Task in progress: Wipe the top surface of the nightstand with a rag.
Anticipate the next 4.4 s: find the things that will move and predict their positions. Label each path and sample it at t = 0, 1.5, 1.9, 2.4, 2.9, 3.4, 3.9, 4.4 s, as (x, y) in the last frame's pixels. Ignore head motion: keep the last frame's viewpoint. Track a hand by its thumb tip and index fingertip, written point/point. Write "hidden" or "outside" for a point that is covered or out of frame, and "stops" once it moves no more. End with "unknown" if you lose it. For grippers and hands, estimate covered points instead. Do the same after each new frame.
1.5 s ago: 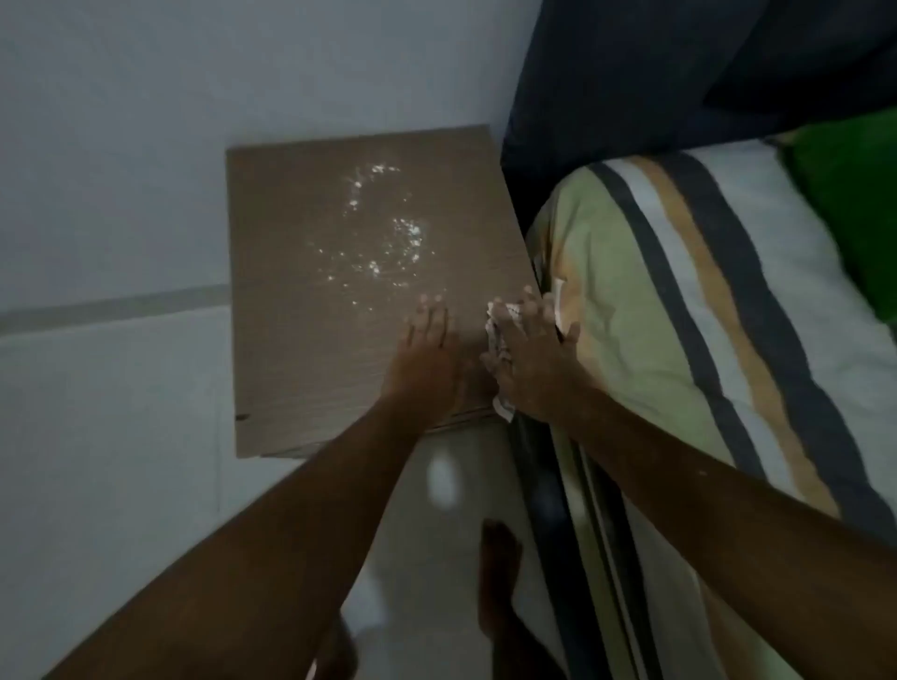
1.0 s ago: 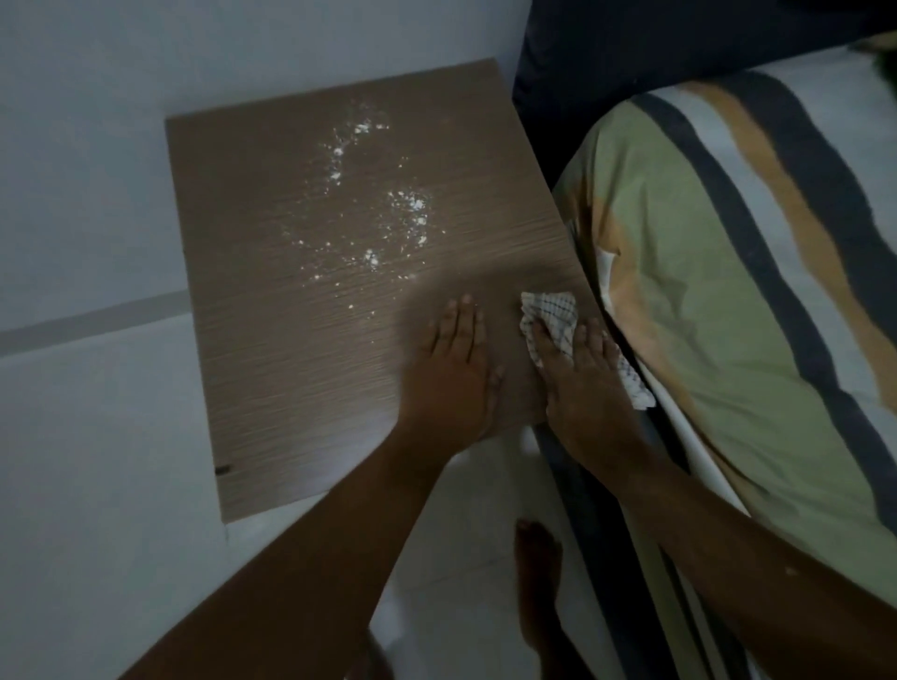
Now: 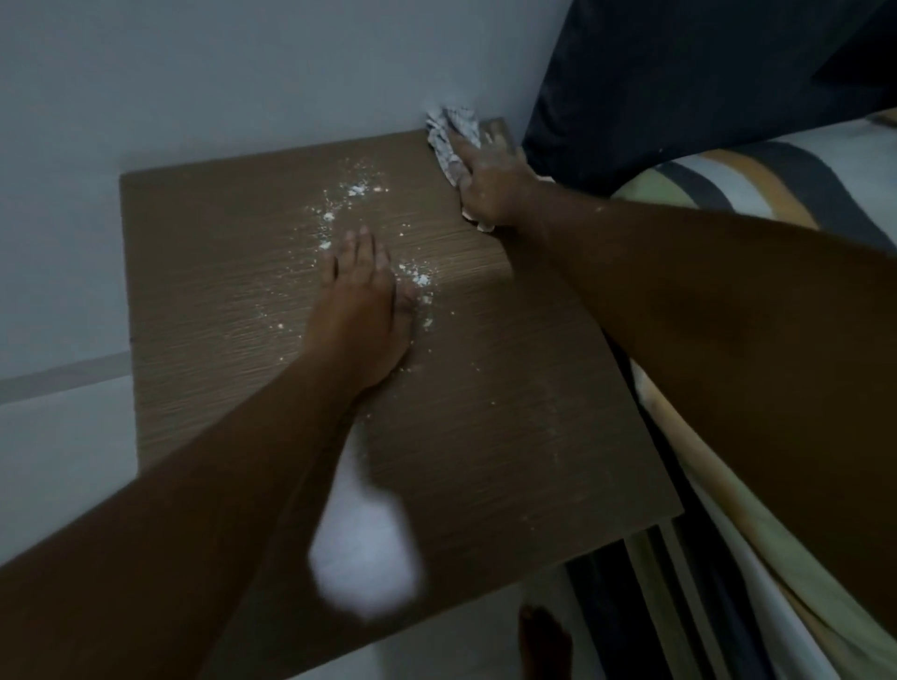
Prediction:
white checkered rag: (469, 161) (568, 589) (514, 271) (435, 153) (402, 236) (433, 395) (460, 573) (432, 540)
left hand: (407, 280)/(378, 238) (398, 283)/(372, 238) (341, 278)/(317, 227) (341, 275)/(320, 232) (339, 277)/(318, 229) (338, 280)/(316, 229) (335, 281)/(314, 230) (319, 276)/(301, 226)
right hand: (458, 161)/(457, 125) (594, 628)/(554, 568) (528, 262)/(505, 220) (413, 170)/(414, 116) (401, 256)/(371, 214) (437, 426)/(400, 387) (478, 612)/(428, 565) (455, 567)/(408, 509)

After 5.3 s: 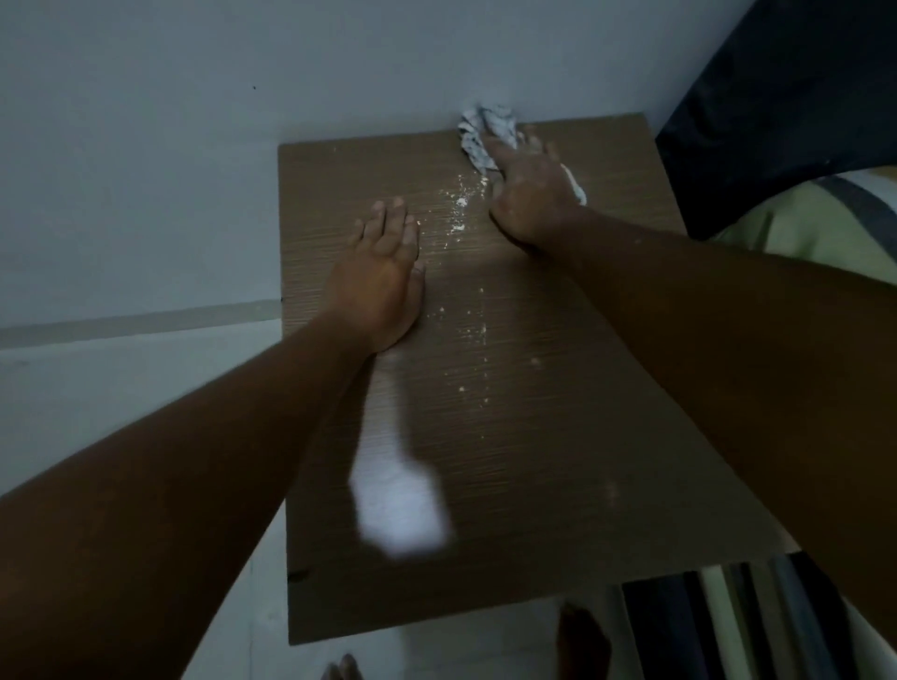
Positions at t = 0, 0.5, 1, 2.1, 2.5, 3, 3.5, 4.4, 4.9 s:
white checkered rag: (505, 151) (474, 230) (486, 368) (527, 540) (519, 194) (436, 165) (415, 277) (424, 604) (414, 414)
left hand: (417, 260)/(407, 211) (419, 254)/(406, 205) (416, 257)/(403, 209) (393, 248)/(381, 203) (356, 246)/(343, 206) (353, 246)/(339, 204) (345, 250)/(333, 202) (344, 255)/(332, 208) (314, 227)/(290, 182)
right hand: (493, 175)/(491, 128) (477, 254)/(447, 207) (493, 401)/(457, 358) (555, 580)/(516, 502) (526, 205)/(523, 139) (423, 174)/(423, 120) (414, 297)/(388, 253) (453, 617)/(387, 575) (438, 404)/(412, 339)

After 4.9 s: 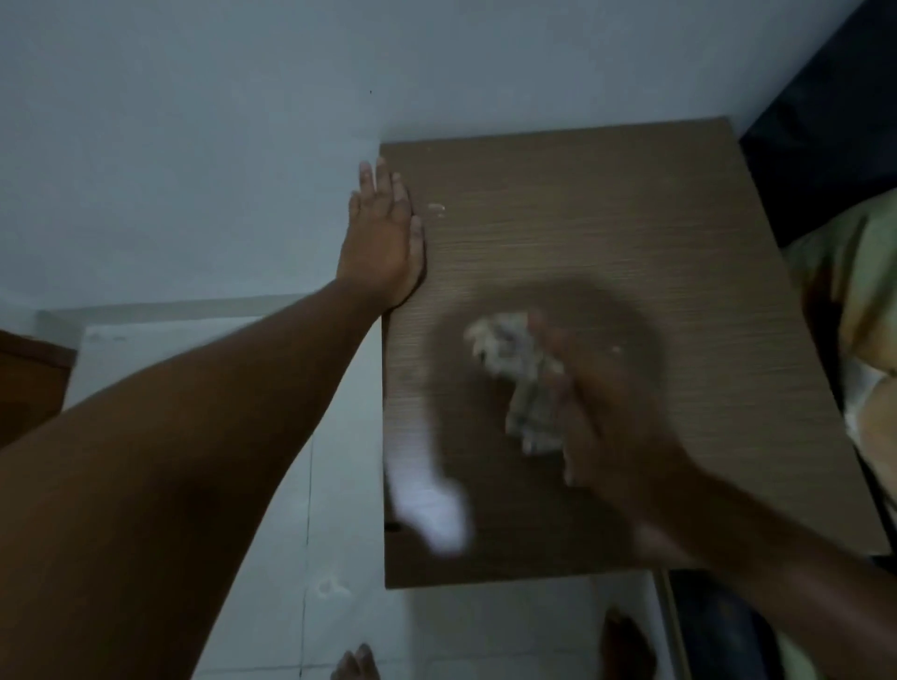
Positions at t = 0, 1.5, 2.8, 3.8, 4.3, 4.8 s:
white checkered rag: (526, 379) (450, 281) (494, 287) (415, 215) (433, 303) (439, 477)
left hand: (415, 217)/(395, 176) (392, 225)/(395, 206) (385, 213)/(384, 202) (381, 228)/(400, 228) (374, 258)/(396, 248) (372, 315)/(402, 306)
right hand: (548, 371)/(527, 312) (448, 303)/(424, 260) (523, 271)/(506, 232) (417, 233)/(383, 194) (436, 323)/(405, 284) (441, 513)/(402, 469)

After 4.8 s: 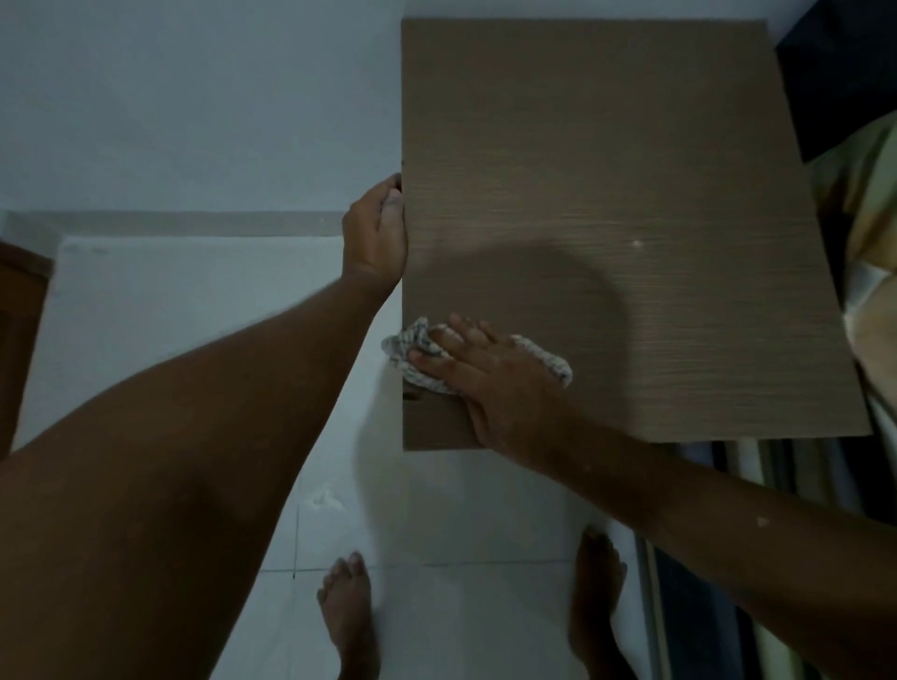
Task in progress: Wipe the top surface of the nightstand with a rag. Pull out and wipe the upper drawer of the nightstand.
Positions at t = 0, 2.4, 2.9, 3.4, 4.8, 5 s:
white checkered rag: (455, 358) (466, 473) (644, 466) (779, 454) (624, 468) (695, 460)
upper wooden drawer: hidden (577, 512) (568, 489) (559, 469) (573, 507) (574, 502)
left hand: (391, 196)/(421, 192) (426, 480)/(411, 463) unknown
right hand: (456, 393)/(419, 348) (436, 489)/(425, 467) (628, 470)/(624, 449) (763, 464)/(764, 447) (610, 470)/(605, 451) (676, 453)/(677, 445)

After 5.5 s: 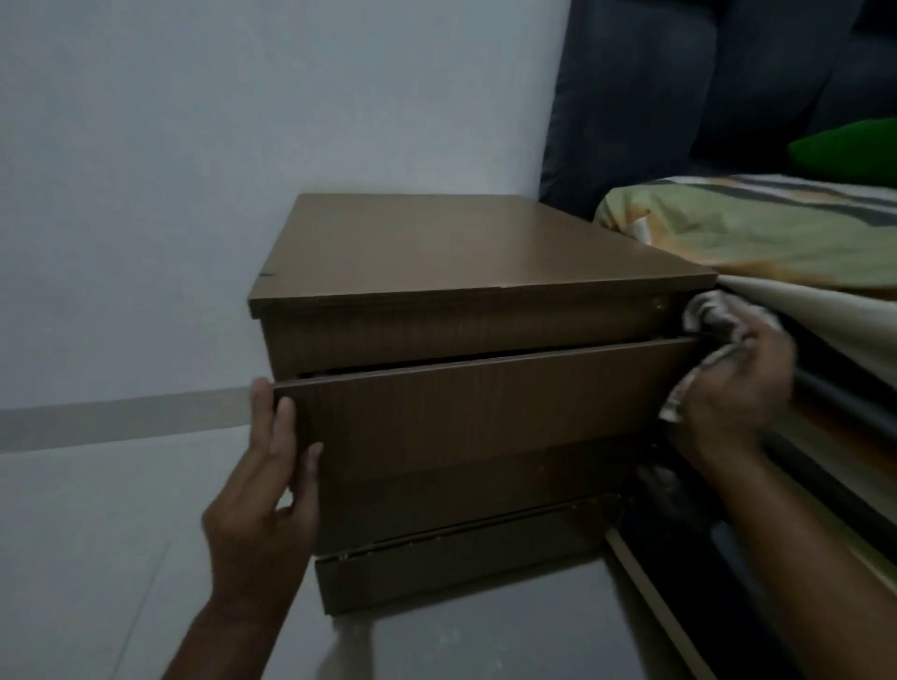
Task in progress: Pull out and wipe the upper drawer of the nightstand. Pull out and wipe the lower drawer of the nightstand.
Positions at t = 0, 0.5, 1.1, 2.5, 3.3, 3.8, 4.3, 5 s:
white checkered rag: (718, 336) (502, 352) (355, 414) (363, 422) (552, 384) (669, 379) (550, 394) (349, 506)
upper wooden drawer: (498, 414) (485, 401) stops
lower wooden drawer: (476, 494) (476, 494) (476, 494) (476, 494) (476, 494) (476, 494) (476, 494) (485, 530)
left hand: (315, 454)/(282, 402) (284, 431)/(251, 376) (280, 437)/(259, 378) (295, 440)/(257, 379) (299, 445)/(268, 384) (301, 440)/(263, 381) (306, 500)/(302, 480) (303, 525)/(293, 493)
right hand: (742, 338)/(733, 308) (518, 360)/(514, 320) (333, 454)/(338, 384) (358, 442)/(369, 383) (530, 388)/(560, 348) (666, 362)/(686, 348) (557, 424)/(576, 369) (351, 526)/(347, 453)

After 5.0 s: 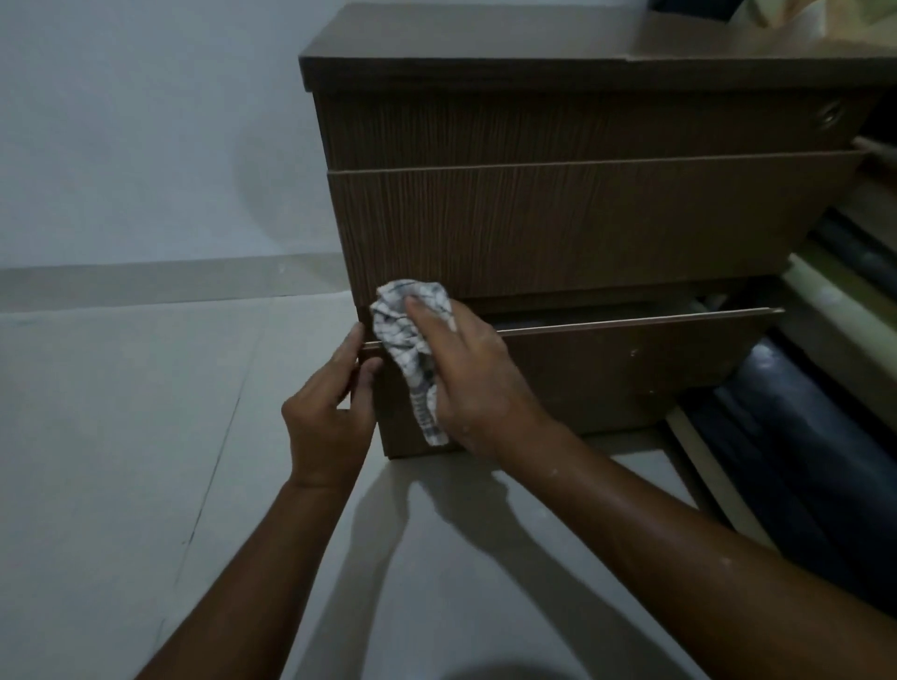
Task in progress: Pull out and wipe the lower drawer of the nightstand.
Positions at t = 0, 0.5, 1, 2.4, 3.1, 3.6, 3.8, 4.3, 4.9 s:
white checkered rag: (416, 344) (458, 351) (671, 332) (492, 354) (704, 324) (772, 292) (724, 279) (455, 347) (463, 357)
lower wooden drawer: (568, 372) (575, 365) (556, 369) (573, 365) (555, 360) (561, 359) (549, 346) stops
left hand: (370, 361)/(358, 331) (375, 363)/(354, 324) (369, 365)/(360, 329) (382, 367)/(370, 330) (384, 359)/(366, 324) (385, 379)/(373, 340) (377, 380)/(371, 328) (360, 365)/(345, 309) (364, 360)/(351, 312)
right hand: (419, 364)/(414, 290) (453, 361)/(456, 327) (672, 338)/(669, 308) (488, 350)/(474, 315) (703, 324)/(699, 295) (793, 292)/(788, 263) (749, 279)/(747, 239) (469, 346)/(457, 302) (443, 374)/(460, 316)

